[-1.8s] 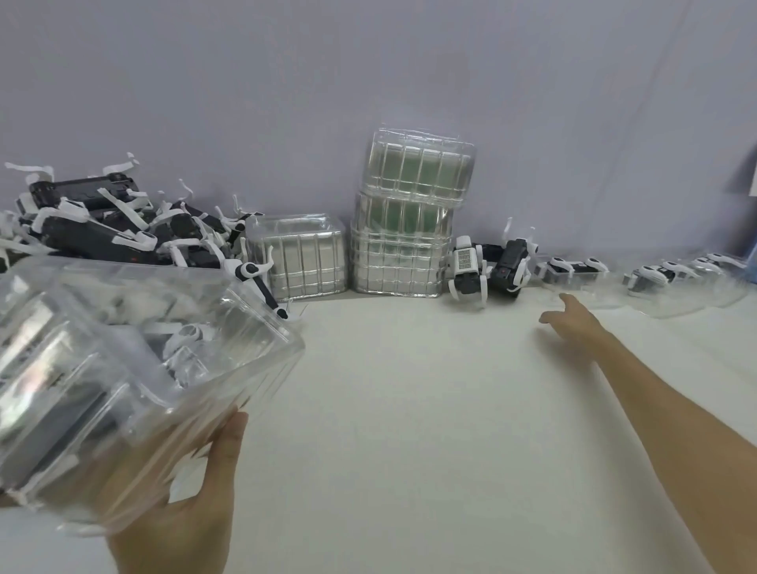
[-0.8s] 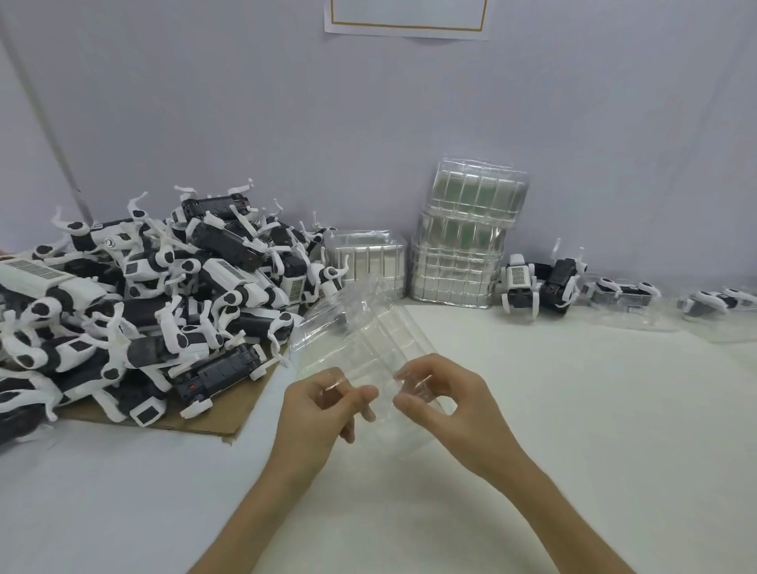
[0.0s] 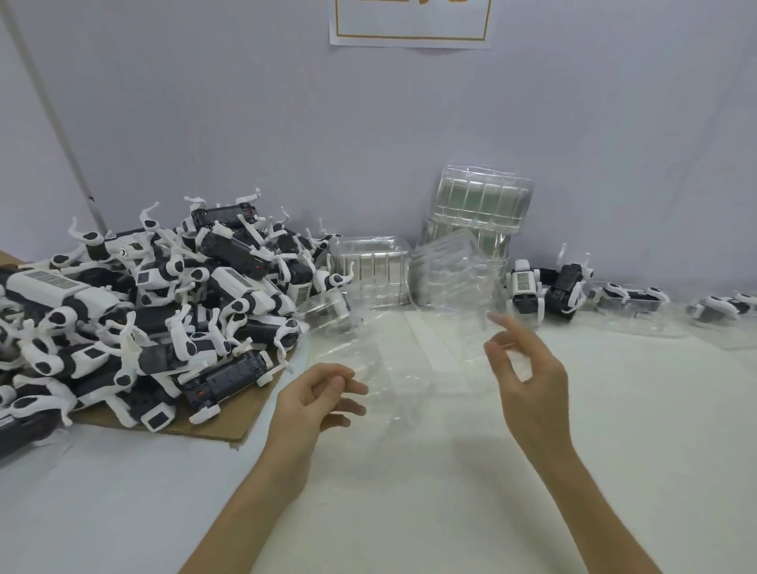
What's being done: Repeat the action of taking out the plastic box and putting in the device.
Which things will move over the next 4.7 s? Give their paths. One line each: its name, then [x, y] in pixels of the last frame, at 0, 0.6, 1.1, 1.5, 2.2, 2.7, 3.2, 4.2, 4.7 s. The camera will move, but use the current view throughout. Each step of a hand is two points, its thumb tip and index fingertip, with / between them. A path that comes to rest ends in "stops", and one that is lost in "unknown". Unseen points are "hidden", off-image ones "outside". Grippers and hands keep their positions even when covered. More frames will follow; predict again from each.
clear plastic tray: [459, 308] [485, 376] [475, 364] [475, 364] [475, 364] [475, 364] [475, 364] [461, 417] [446, 430]
clear plastic tray: [361, 361] [356, 342] [377, 299] [377, 204] [359, 233] stops
black and white robot dog: [337, 304] [337, 304] [337, 304] [337, 304] [334, 299] [338, 301] [439, 334] [513, 293] [451, 368]
left hand: [341, 380]/[353, 377] [328, 372]/[334, 362] [376, 406]/[378, 394] [366, 416]/[383, 420] [359, 424]/[379, 428] [366, 425]/[385, 430] [369, 429]/[388, 432] [421, 454]/[423, 397] [415, 437]/[393, 361]
right hand: [487, 344]/[486, 318] [492, 352]/[484, 332] [436, 362]/[435, 329] [396, 220]/[399, 186] [331, 323]/[353, 295] [349, 308]/[346, 298] [429, 361]/[424, 346] [516, 320]/[530, 284] [463, 383]/[455, 351]

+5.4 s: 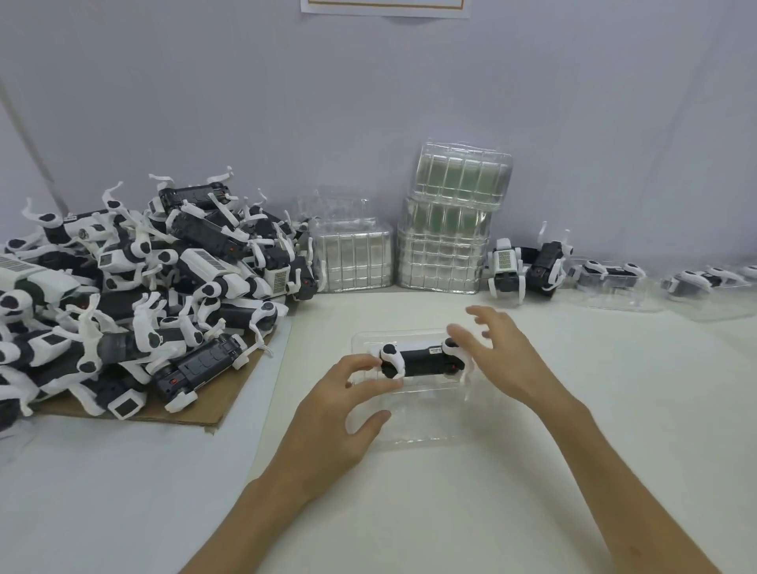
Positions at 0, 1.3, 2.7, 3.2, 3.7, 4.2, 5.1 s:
clear plastic tray: [414, 391] [370, 353] [453, 342] [453, 342] [453, 342] [453, 342] [480, 321]
clear plastic tray: [337, 213] [337, 213] [337, 213] [337, 199] [376, 317] [387, 403] [358, 365]
black and white robot dog: [422, 360] [370, 344] [451, 326] [451, 326] [451, 326] [451, 326] [476, 303]
left hand: [387, 408]/[403, 381] [352, 361]/[301, 321] [373, 415]/[374, 380] [383, 467]/[371, 442] [351, 389]/[355, 370] [326, 381]/[325, 349] [314, 348]/[295, 340]
right hand: [449, 325]/[459, 310] [415, 336]/[427, 320] [369, 239]/[373, 209] [353, 210]/[355, 205] [437, 364]/[427, 340] [451, 354]/[426, 328] [489, 327]/[467, 309]

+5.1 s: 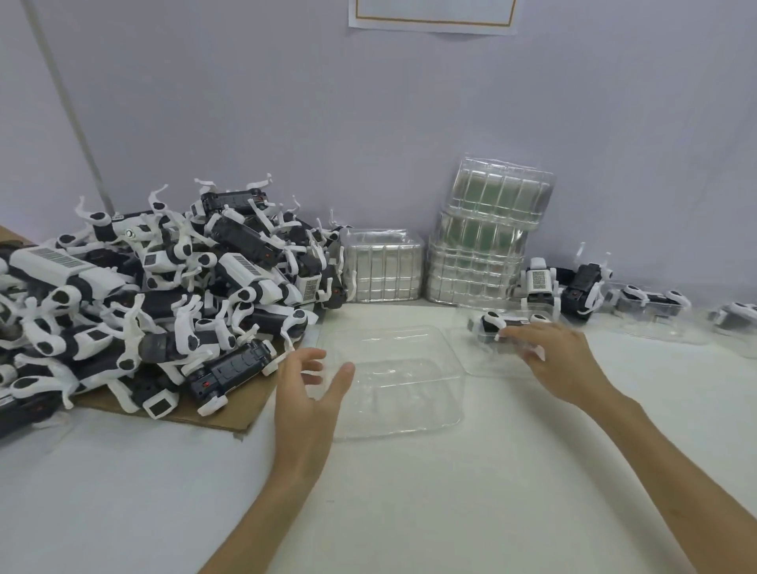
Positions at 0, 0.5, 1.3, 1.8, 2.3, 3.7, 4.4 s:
clear plastic tray: [390, 381] [390, 353] [398, 340] [398, 340] [398, 340] [407, 343] [409, 341]
black and white robot dog: [307, 278] [307, 278] [296, 267] [349, 239] [389, 250] [405, 323] [406, 321]
left hand: [349, 362]/[329, 352] [342, 369]/[334, 347] [404, 454]/[387, 404] [349, 354]/[333, 325] [393, 263]/[385, 229] [365, 320]/[386, 308] [376, 329]/[389, 325]
right hand: [524, 350]/[501, 330] [391, 339]/[370, 317] [284, 276]/[303, 254] [368, 208]/[364, 225] [425, 225]/[423, 242] [405, 311]/[416, 301] [434, 319]/[429, 311]

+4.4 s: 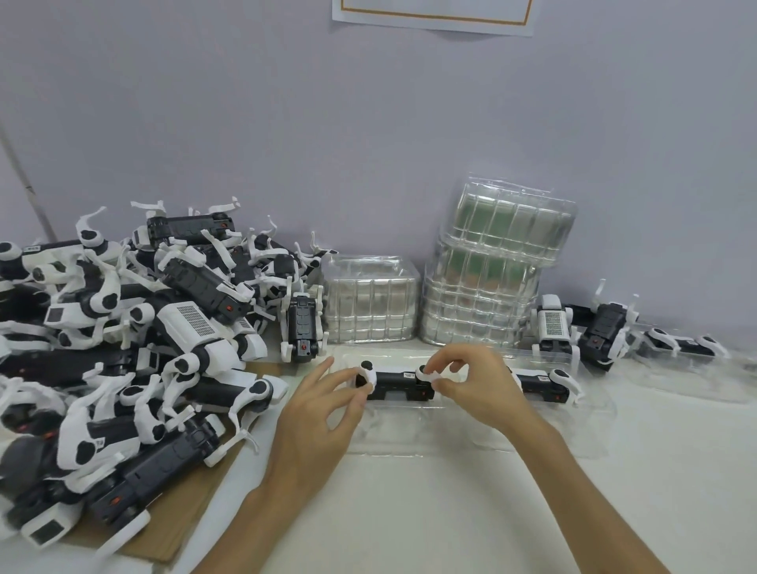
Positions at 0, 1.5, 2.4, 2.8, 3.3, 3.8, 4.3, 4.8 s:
clear plastic tray: [400, 412] [494, 405] [575, 408] stops
black and white robot dog: [396, 383] [504, 380] [579, 385] stops
nested clear plastic trays: [370, 282] [370, 282] [370, 282] [365, 278] [361, 275] [362, 272] [357, 229] [381, 316]
nested clear plastic trays: hidden hidden hidden hidden hidden hidden [350, 233] [371, 324]
left hand: [357, 396]/[374, 391] [379, 427]/[395, 387] [372, 423]/[382, 396] [373, 455]/[380, 438] [359, 417]/[375, 407] [361, 416]/[375, 404] [365, 409]/[375, 394] [358, 298]/[385, 308]
right hand: [430, 381]/[425, 374] [434, 383]/[415, 376] [403, 325]/[397, 311] [367, 319]/[353, 275] [364, 316]/[354, 265] [364, 308]/[353, 262] [344, 264]/[370, 206] [359, 323]/[372, 256]

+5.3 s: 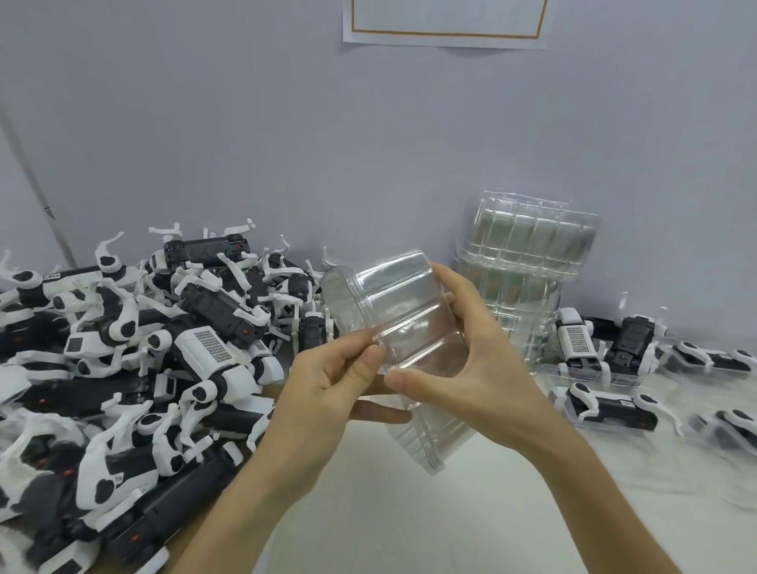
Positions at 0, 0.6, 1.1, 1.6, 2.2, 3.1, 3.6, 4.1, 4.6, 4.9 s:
nested clear plastic trays: [408, 343] [396, 342] [394, 360] [386, 366] [390, 367] [372, 370] [399, 364] [433, 342] [350, 263] [350, 284]
nested clear plastic trays: [400, 352] [390, 352] [388, 367] [383, 372] [392, 373] [376, 374] [383, 377] [347, 367] [365, 374] [369, 368]
clear plastic tray: hidden hidden hidden hidden hidden hidden hidden [340, 374] [356, 384] [360, 377]
left hand: [385, 341]/[412, 328] [378, 349]/[400, 344] [380, 376]/[402, 356] [372, 376]/[400, 353] [379, 377]/[406, 365] [383, 385]/[408, 351] [374, 378]/[395, 359] [331, 343]/[341, 336] [322, 336]/[344, 327] [341, 352]/[366, 320]
right hand: [386, 378]/[414, 266] [367, 378]/[403, 271] [365, 395]/[388, 286] [371, 397]/[382, 308] [391, 394]/[394, 297] [378, 405]/[385, 326] [409, 378]/[427, 308] [441, 340]/[468, 284] [386, 283]/[356, 255] [378, 279]/[380, 256]

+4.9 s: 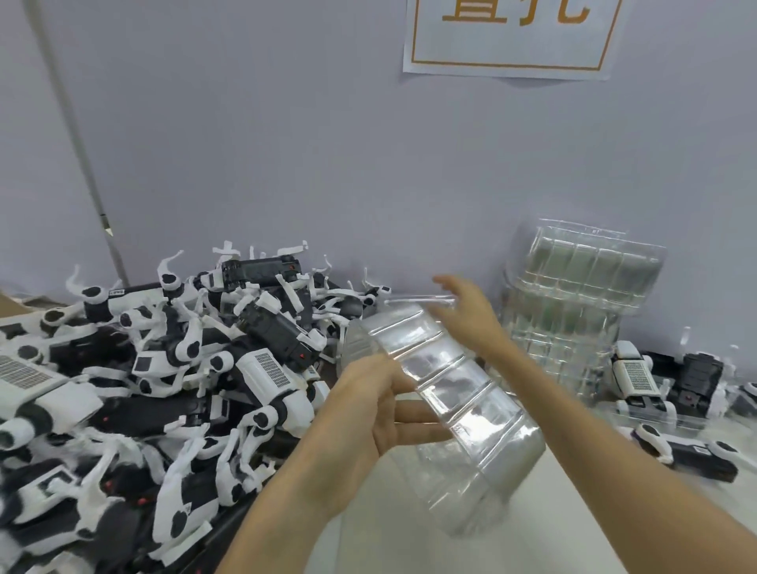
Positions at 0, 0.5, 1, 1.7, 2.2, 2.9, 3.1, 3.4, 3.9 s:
nested clear plastic trays: [450, 405] [469, 398] [470, 375] [476, 369] [463, 369] [483, 377] [498, 375] [502, 373] [554, 367]
clear plastic tray: [440, 414] [461, 407] [461, 382] [464, 379] [452, 379] [457, 388] [459, 386] [454, 385] [355, 353]
left hand: [414, 385]/[448, 355] [446, 417]/[488, 389] [466, 380]/[479, 356] [454, 379]/[473, 363] [442, 390]/[468, 372] [447, 390]/[469, 376] [445, 388]/[469, 374] [442, 385]/[467, 374] [304, 327]/[335, 324]
right hand: [430, 305]/[431, 281] [461, 429]/[455, 316] [444, 419]/[475, 295] [467, 417]/[498, 287] [445, 412]/[481, 292] [468, 404]/[490, 304] [484, 399]/[510, 299] [478, 393]/[509, 294] [544, 369]/[573, 290]

